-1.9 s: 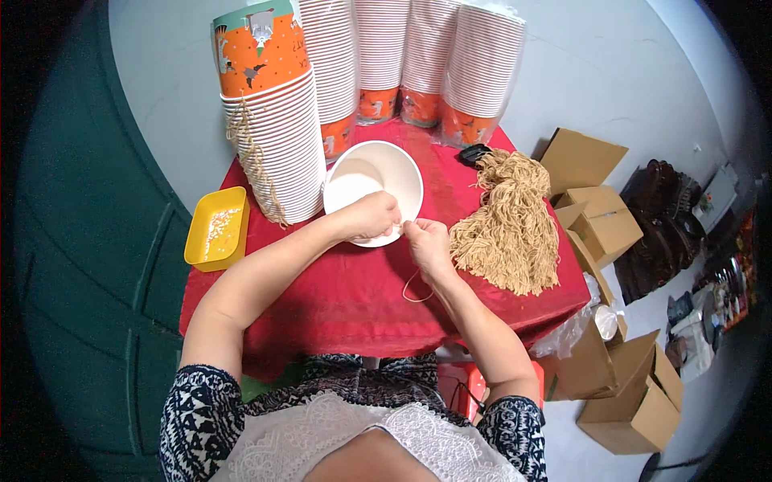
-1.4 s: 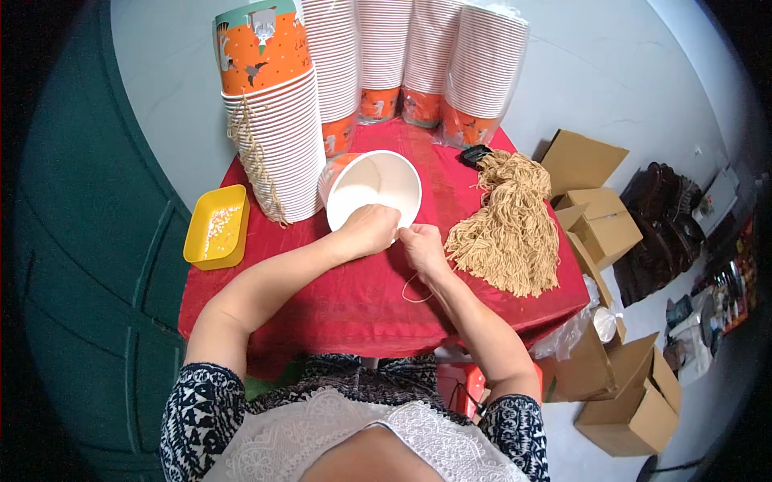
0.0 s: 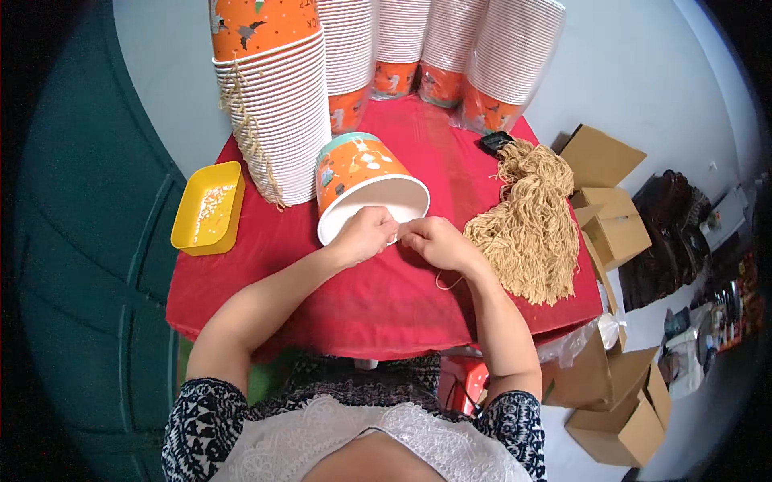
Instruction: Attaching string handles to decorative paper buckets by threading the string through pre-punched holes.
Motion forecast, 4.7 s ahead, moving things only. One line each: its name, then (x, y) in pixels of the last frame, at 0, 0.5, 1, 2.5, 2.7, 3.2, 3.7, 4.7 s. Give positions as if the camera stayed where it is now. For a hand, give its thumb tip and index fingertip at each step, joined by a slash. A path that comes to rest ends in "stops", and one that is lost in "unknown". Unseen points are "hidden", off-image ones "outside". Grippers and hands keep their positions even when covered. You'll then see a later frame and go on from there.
tan string handle: (439, 284) (449, 278) (403, 226) (402, 221) (402, 230) (411, 257) (399, 313) (396, 315)
left hand: (391, 225)/(389, 235) (394, 238)/(395, 241) (395, 234)/(395, 238) (394, 235)/(392, 234) (392, 238)/(391, 236) (393, 241)/(393, 237) (394, 241)/(395, 235) (390, 236)/(391, 230)
right hand: (406, 239)/(403, 240) (403, 231)/(402, 235) (421, 234)/(413, 228) (400, 244)/(399, 249) (405, 256)/(400, 263) (436, 281)/(442, 290) (414, 231)/(414, 225) (401, 237)/(403, 235)

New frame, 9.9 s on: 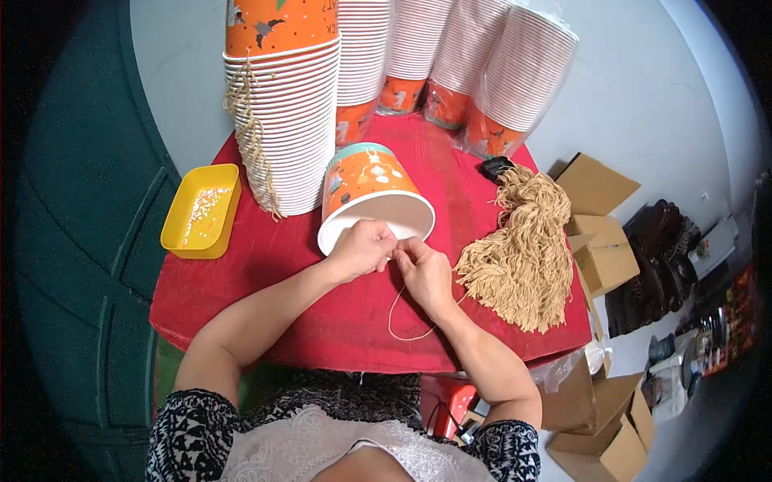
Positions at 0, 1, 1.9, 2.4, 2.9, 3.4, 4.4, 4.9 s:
orange paper bucket: (374, 199) (373, 198) (376, 197) (376, 197) (374, 196) (375, 197) (386, 279) (368, 245)
tan string handle: (397, 336) (398, 337) (398, 337) (398, 338) (399, 338) (398, 338) (452, 308) (430, 212)
left hand: (391, 242)/(390, 249) (385, 254)/(383, 257) (383, 251)/(381, 251) (386, 256)/(383, 255) (381, 249)/(378, 250) (384, 246)/(376, 248) (372, 318)/(435, 300) (356, 286)/(344, 272)
right hand: (396, 252)/(401, 251) (398, 252)/(402, 250) (400, 252)/(396, 251) (398, 252)/(395, 253) (412, 263)/(405, 258) (410, 265)/(403, 262) (426, 218)/(431, 219) (450, 238)/(453, 229)

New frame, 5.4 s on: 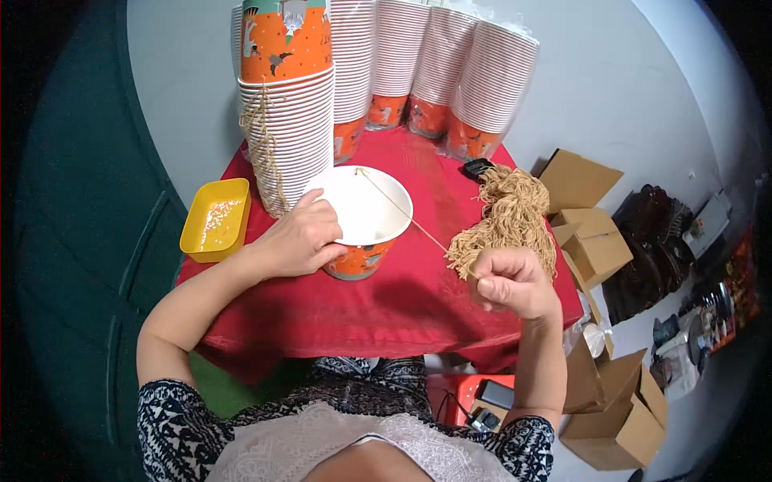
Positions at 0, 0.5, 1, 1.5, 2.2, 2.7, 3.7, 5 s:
orange paper bucket: (358, 223) (351, 215) (352, 214) (353, 214) (354, 221) (353, 232) (351, 233) (371, 194)
tan string handle: (422, 229) (418, 227) (417, 223) (382, 237) (414, 223) (408, 223) (400, 219) (366, 193)
left hand: (340, 253)/(336, 242) (384, 297)/(382, 266) (386, 289)/(382, 283) (380, 302)/(374, 295) (330, 256)/(328, 240) (350, 265)/(345, 260) (370, 261)/(371, 263) (384, 238)/(376, 241)
right hand: (476, 281)/(479, 292) (473, 230)/(460, 250) (447, 243)/(449, 230) (393, 288)/(388, 286) (485, 230)/(482, 233) (389, 279)/(398, 280) (378, 267)/(387, 269) (395, 252)/(400, 255)

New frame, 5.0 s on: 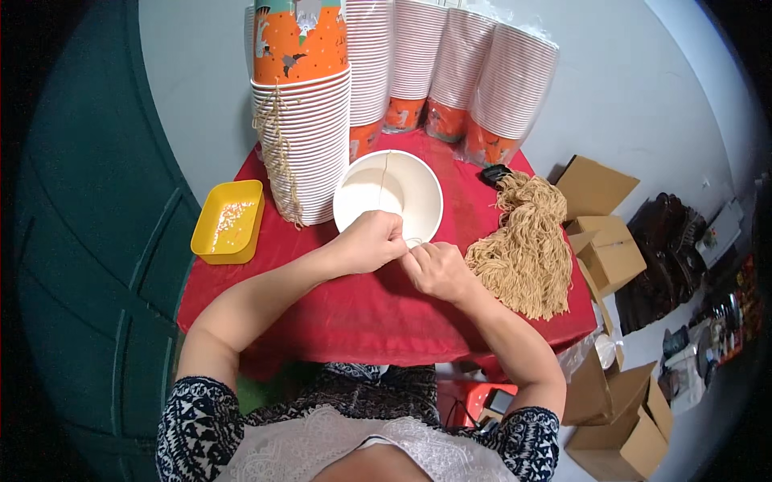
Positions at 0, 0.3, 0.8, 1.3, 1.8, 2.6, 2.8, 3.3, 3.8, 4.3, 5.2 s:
tan string handle: (382, 199) (384, 210) (380, 230) (389, 230) (376, 266) (372, 269) (373, 268) (381, 263) (381, 263) (388, 252) (387, 260)
left hand: (399, 245)/(391, 248) (399, 253)/(391, 257) (400, 262)/(396, 267) (400, 257)/(400, 263) (396, 258)/(400, 262) (398, 259)/(396, 260) (398, 259)/(396, 260) (399, 254)/(397, 256) (398, 260)/(397, 259) (399, 261)/(405, 249) (403, 258)/(396, 255)
right hand: (410, 259)/(415, 263) (413, 263)/(417, 263) (423, 265)/(424, 257) (396, 291)/(381, 277) (423, 243)/(421, 238) (409, 257)/(406, 251) (407, 256)/(408, 255) (409, 261)/(410, 263) (411, 251)/(412, 250) (411, 254)/(408, 250) (410, 253)/(404, 250)

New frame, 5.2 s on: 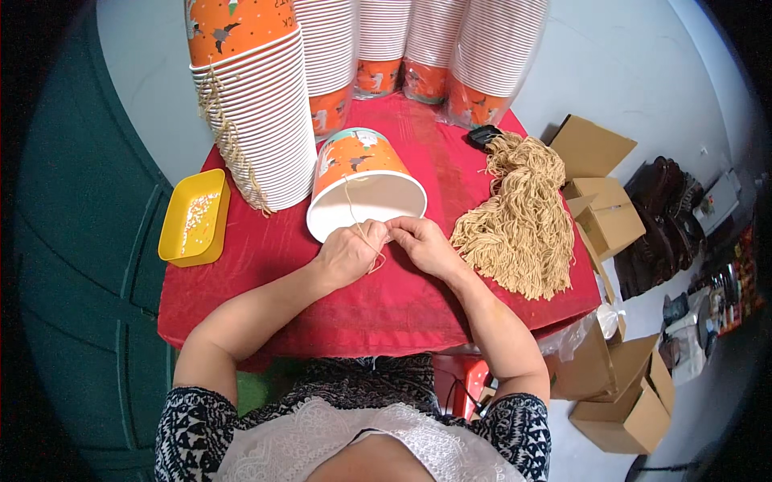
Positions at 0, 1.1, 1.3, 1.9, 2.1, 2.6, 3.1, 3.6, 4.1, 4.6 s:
tan string handle: (367, 241) (367, 238) (371, 235) (375, 220) (372, 215) (368, 213) (370, 210) (364, 207) (372, 204) (357, 208)
right hand: (392, 231)/(385, 228) (397, 247)/(391, 238) (397, 248)/(395, 239) (396, 243)/(395, 240) (394, 241)/(393, 240) (396, 245)/(398, 246) (421, 236)/(428, 236) (392, 239)/(395, 238) (393, 238)/(391, 228) (394, 235)/(398, 228)

